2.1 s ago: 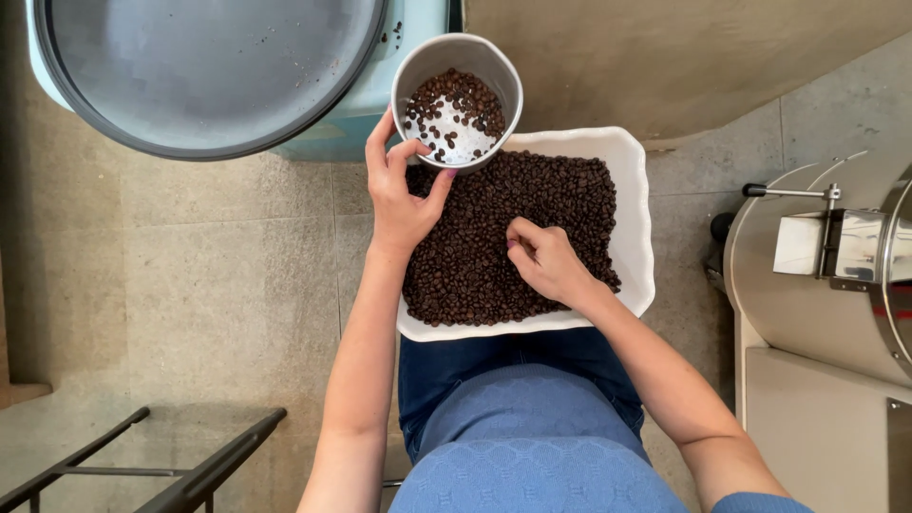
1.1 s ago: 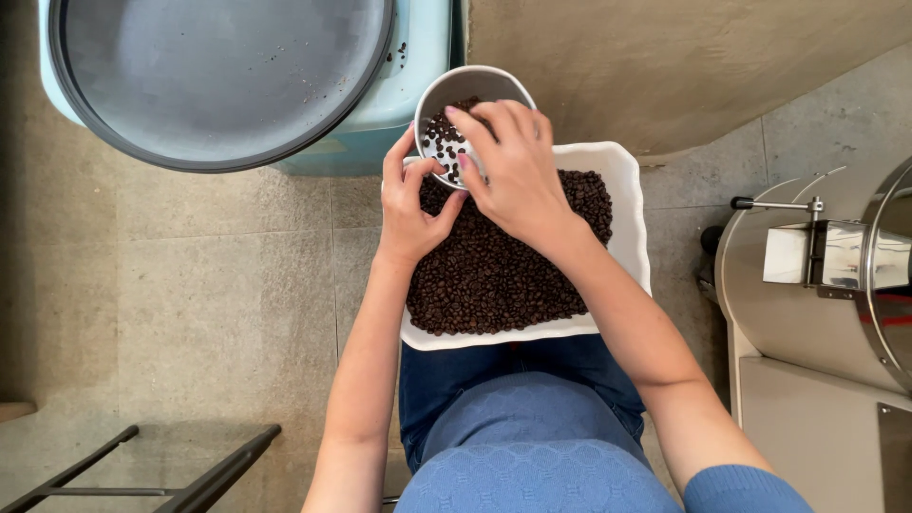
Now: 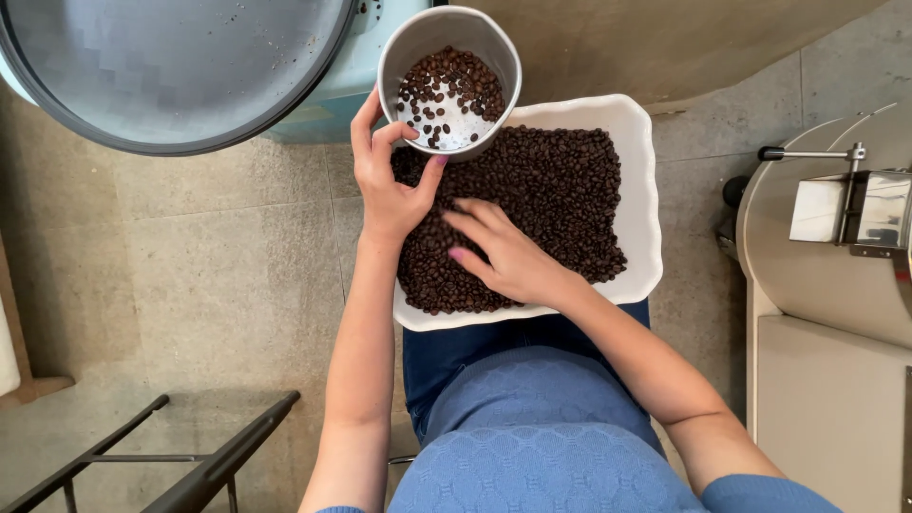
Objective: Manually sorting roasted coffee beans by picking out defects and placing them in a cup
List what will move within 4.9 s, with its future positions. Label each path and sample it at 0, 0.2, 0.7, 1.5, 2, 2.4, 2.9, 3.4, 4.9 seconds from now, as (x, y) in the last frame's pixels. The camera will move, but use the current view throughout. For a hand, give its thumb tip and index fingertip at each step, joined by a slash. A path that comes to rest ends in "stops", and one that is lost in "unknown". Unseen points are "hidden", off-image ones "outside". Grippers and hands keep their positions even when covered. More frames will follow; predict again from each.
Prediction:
right hand: (454, 252)/(442, 216) (488, 273)/(473, 246) (546, 236)/(543, 218) (498, 212)/(493, 209) (509, 200)/(501, 198) (535, 185)/(528, 183) (538, 192)/(533, 190) (497, 210)/(489, 202) (453, 253)/(455, 252)

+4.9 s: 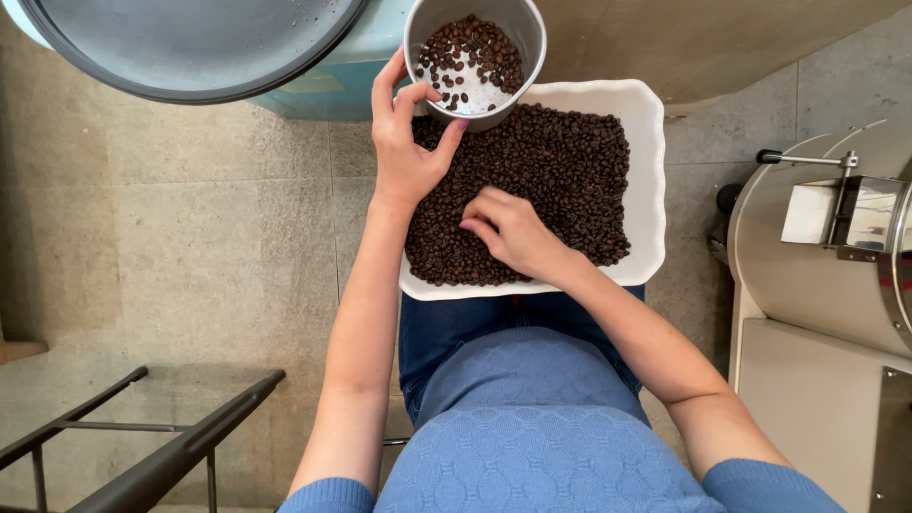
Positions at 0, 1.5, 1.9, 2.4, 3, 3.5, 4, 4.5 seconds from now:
right hand: (464, 223)/(466, 223) (537, 203)/(529, 199) (515, 217)/(510, 213) (565, 181)/(546, 185) (535, 171)/(533, 161) (548, 153)/(534, 162) (565, 177)/(550, 169) (516, 203)/(504, 199)

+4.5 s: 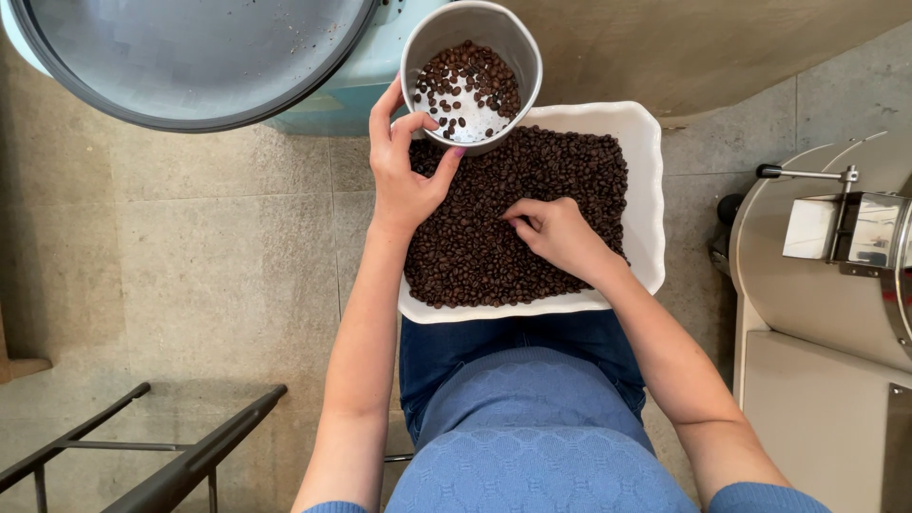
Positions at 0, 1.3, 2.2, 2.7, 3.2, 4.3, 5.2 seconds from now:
right hand: (515, 225)/(502, 221) (532, 219)/(524, 226) (466, 229)/(464, 222) (526, 188)/(518, 206) (461, 61)/(435, 34) (507, 267)/(505, 241) (592, 187)/(585, 171)

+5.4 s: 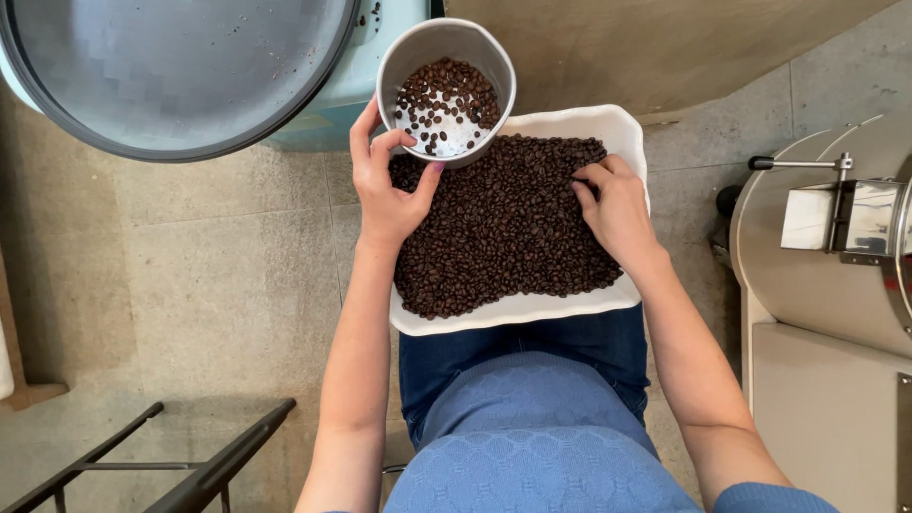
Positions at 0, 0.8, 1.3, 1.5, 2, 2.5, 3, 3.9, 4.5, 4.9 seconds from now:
right hand: (577, 185)/(573, 179) (535, 207)/(521, 204) (513, 217)/(515, 215) (529, 210)/(526, 218) (524, 239)/(519, 254) (496, 232)/(492, 220) (536, 225)/(523, 232) (528, 201)/(514, 201) (516, 255)/(511, 240) (513, 245)/(514, 248)

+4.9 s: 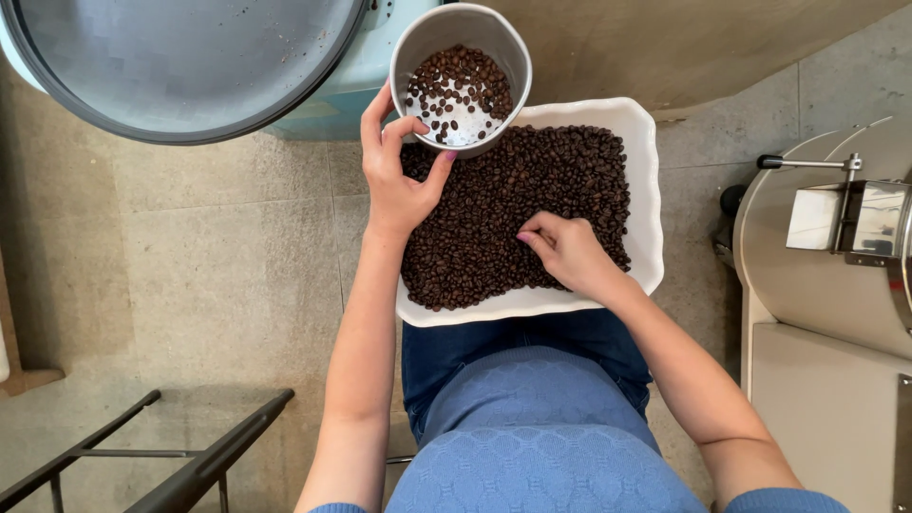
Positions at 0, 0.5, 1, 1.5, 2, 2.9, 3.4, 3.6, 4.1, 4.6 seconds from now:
right hand: (521, 238)/(521, 241) (545, 195)/(529, 200) (550, 178)/(541, 170) (531, 186)/(528, 184) (577, 197)/(568, 200) (526, 212)/(530, 221) (609, 213)/(597, 209) (596, 218)/(591, 204) (594, 215)/(591, 217) (601, 231)/(591, 239)

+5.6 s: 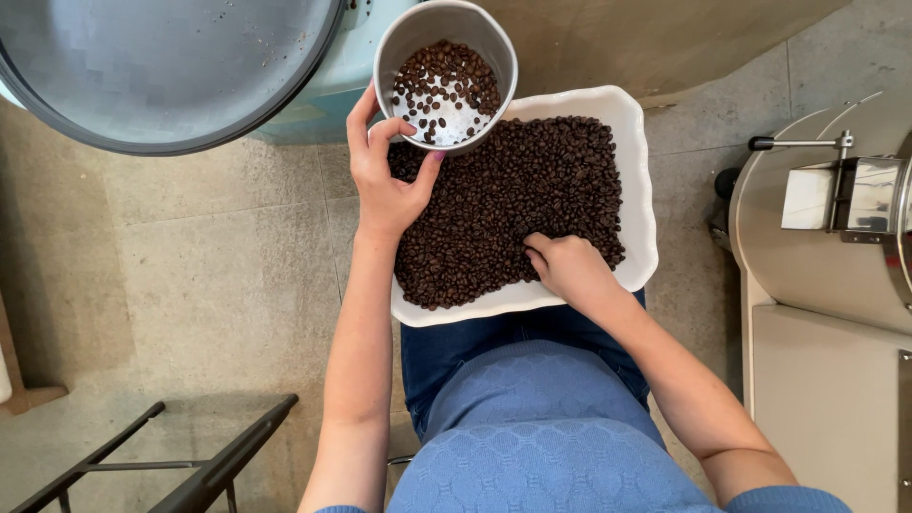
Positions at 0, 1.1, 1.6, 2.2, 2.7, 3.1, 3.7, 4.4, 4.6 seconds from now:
right hand: (530, 254)/(528, 244) (515, 249)/(527, 254) (539, 200)/(540, 209) (531, 179)/(503, 191) (428, 48)/(407, 32) (560, 118)/(536, 99) (513, 161)/(493, 176) (506, 196)/(478, 186) (539, 187)/(520, 175)

